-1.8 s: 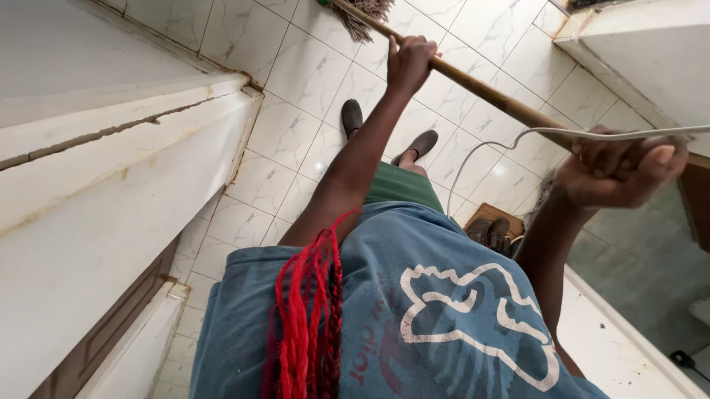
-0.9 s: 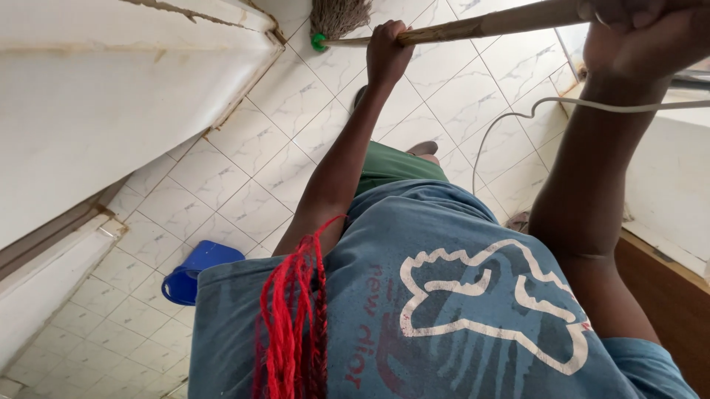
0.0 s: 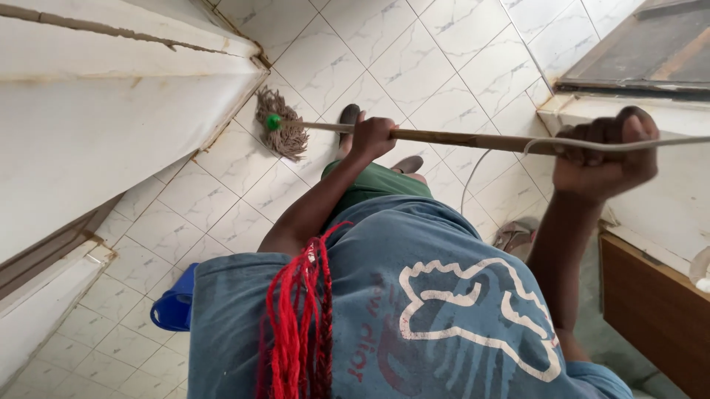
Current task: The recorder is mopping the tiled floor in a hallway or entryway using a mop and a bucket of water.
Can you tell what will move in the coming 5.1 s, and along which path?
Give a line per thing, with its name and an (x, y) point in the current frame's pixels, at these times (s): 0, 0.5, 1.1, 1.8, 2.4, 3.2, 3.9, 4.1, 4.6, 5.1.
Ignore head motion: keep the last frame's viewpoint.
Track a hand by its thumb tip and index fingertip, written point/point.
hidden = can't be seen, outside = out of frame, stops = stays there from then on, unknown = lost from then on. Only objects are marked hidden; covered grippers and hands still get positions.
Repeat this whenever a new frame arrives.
string mop with wooden handle: (402, 134) (413, 69) (470, 80) (461, 135) (440, 172) (555, 195) (556, 248) (533, 237) (444, 220) (442, 259)
left hand: (397, 131)/(390, 136) (408, 53)/(399, 61) (460, 74)/(461, 75) (447, 133)/(447, 138) (408, 166)/(410, 166) (518, 169)/(517, 173) (540, 241)/(539, 239) (527, 237)/(525, 233) (433, 210)/(428, 208) (431, 236)/(427, 235)
right hand: (636, 117)/(624, 154) (569, 161)/(563, 182) (560, 195)/(531, 212) (674, 218)/(634, 221) (629, 246)/(614, 263) (606, 335)/(601, 344) outside/(660, 393) unknown

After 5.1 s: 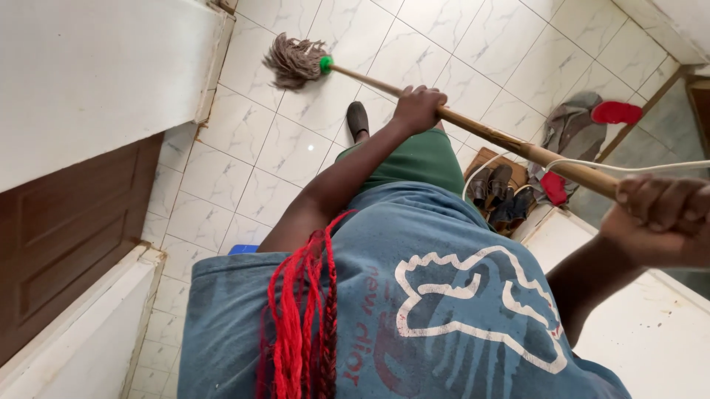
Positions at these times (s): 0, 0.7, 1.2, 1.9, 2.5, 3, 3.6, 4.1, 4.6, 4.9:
string mop with wooden handle: (450, 115) (419, 96) (526, 138) (567, 165) (488, 158) (475, 103) (563, 102) (608, 176) (556, 211) (549, 189)
left hand: (440, 112)/(435, 112) (399, 96)/(398, 94) (490, 143)/(487, 139) (535, 172)/(535, 164) (470, 159)/(466, 156) (432, 93)/(435, 89) (519, 91)/(521, 91) (561, 177)/(577, 167) (544, 200)/(545, 204) (522, 183)/(522, 183)
right hand: outside/(676, 225) (637, 151)/(612, 159) outside outside (674, 294)/(641, 283) (662, 171)/(635, 190) outside/(685, 254) outside (648, 379)/(639, 364) outside/(685, 319)

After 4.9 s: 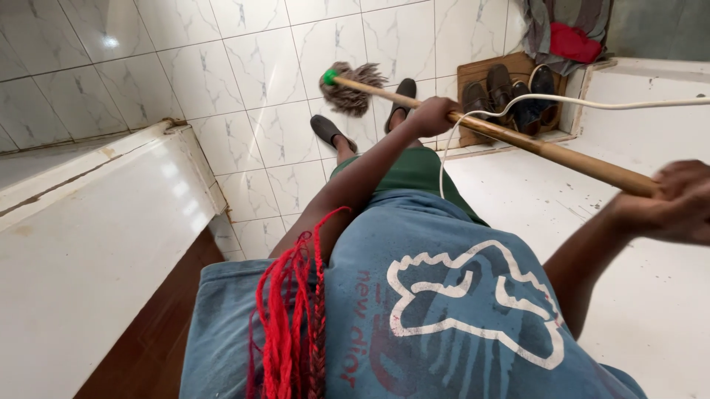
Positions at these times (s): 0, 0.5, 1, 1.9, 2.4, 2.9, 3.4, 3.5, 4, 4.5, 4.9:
string mop with wooden handle: (466, 121) (431, 109) (495, 34) (581, 31) (564, 86) (499, 127) (543, 158) (560, 143) (560, 129) (495, 104) (530, 92)
left hand: (454, 120)/(454, 120) (412, 108)/(412, 105) (468, 32)/(465, 32) (549, 30)/(556, 29) (526, 96)/(533, 91) (478, 131)/(477, 126) (521, 148)/(524, 150) (538, 137)/(543, 138) (532, 119)/(536, 117) (457, 101)/(460, 104) (489, 87)/(493, 85)
right hand: outside/(684, 186) (657, 84)/(630, 109) outside (705, 146)/(651, 168) outside outside/(673, 239) outside/(677, 330) outside/(678, 335) outside/(675, 281) (675, 168)/(656, 188) (704, 190)/(688, 208)

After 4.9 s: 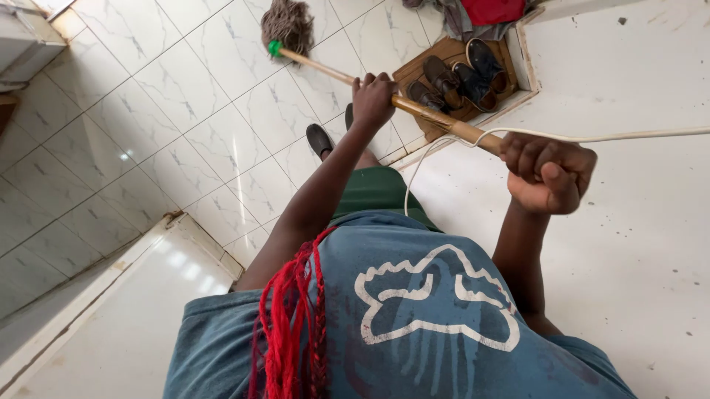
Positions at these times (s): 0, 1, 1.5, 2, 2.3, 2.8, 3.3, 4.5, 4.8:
string mop with wooden handle: (404, 103) (438, 121) (399, 140) (335, 163) (279, 211) (326, 186) (252, 191) (264, 241) (292, 213)
left hand: (393, 97)/(396, 94) (436, 116)/(435, 101) (387, 149)/(386, 144) (321, 173)/(326, 173) (295, 201)/(293, 196) (339, 170)/(336, 167) (266, 146)/(274, 147) (286, 203)/(286, 204) (319, 165)/(320, 163)
right hand: (547, 165)/(552, 182) (651, 156)/(619, 166) unknown

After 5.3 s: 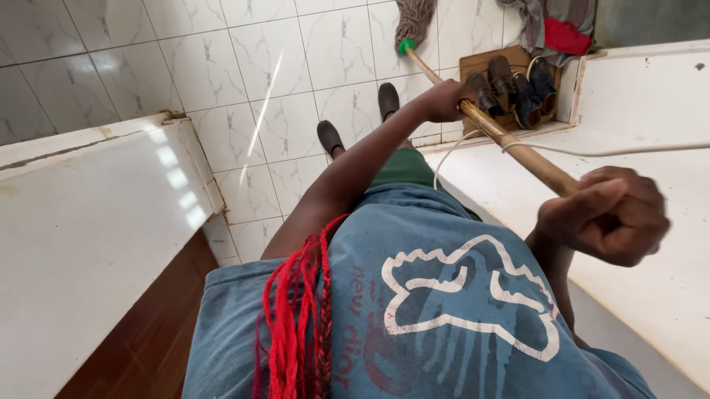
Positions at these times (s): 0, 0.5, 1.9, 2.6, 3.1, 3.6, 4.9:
string mop with wooden handle: (470, 110) (457, 102) (229, 103) (318, 83) (269, 28) (317, 55) (397, 14)
left hand: (466, 112)/(471, 109) (446, 107)/(441, 107) (252, 79)/(254, 91) (325, 63)/(322, 70) (267, 16)/(273, 18) (329, 61)/(323, 65) (398, 22)/(394, 25)

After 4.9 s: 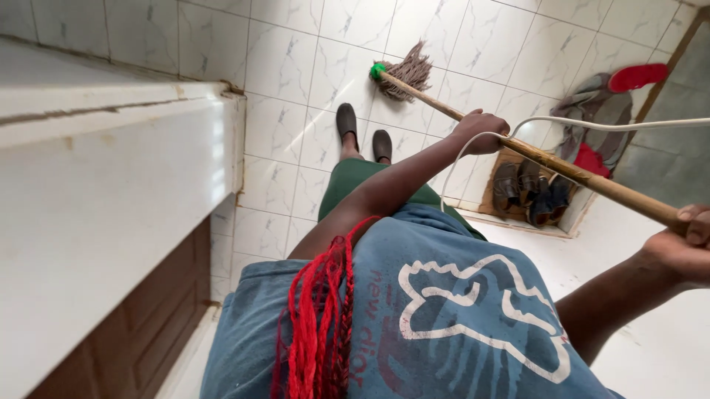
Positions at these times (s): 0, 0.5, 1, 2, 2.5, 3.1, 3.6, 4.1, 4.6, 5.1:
string mop with wooden handle: (510, 142) (413, 74) (448, 7) outside (543, 73) (507, 132) (445, 76) (442, 132) (518, 146) (576, 181)
left hand: (504, 143)/(498, 142) (402, 70)/(396, 77) (435, 11)/(427, 15) (553, 18)/(548, 12) (537, 75)/(528, 74) (502, 127)/(491, 128) (438, 79)/(433, 75) (420, 136)/(413, 135) (485, 143)/(472, 143) (533, 170)/(559, 144)
right hand: outside/(701, 259) (594, 93)/(574, 111) (565, 87)/(580, 89) outside unknown

